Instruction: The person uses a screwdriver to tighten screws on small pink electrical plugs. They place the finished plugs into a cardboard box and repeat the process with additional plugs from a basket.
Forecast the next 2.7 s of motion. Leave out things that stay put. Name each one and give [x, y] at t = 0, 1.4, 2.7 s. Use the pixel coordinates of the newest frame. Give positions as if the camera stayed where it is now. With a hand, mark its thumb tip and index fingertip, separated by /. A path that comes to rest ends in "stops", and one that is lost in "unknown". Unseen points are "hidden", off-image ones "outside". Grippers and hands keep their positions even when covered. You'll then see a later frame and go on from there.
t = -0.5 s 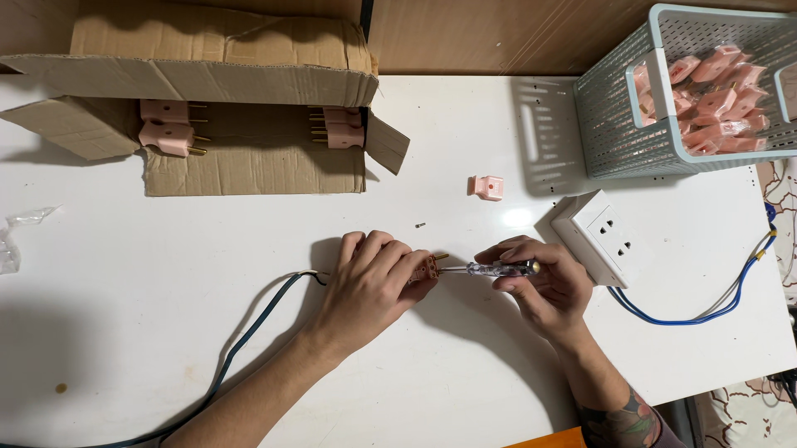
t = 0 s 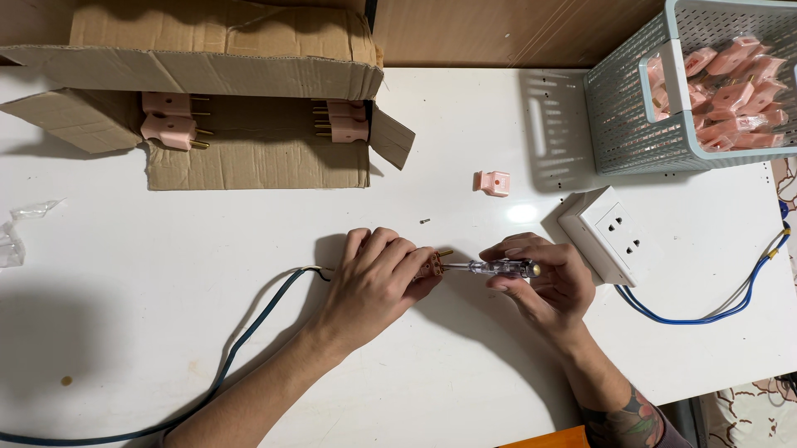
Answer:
clear-handled screwdriver: [496, 268] [478, 269] [489, 267]
right hand: [489, 281]/[512, 260] [484, 279]/[500, 267] [519, 286]/[505, 247]

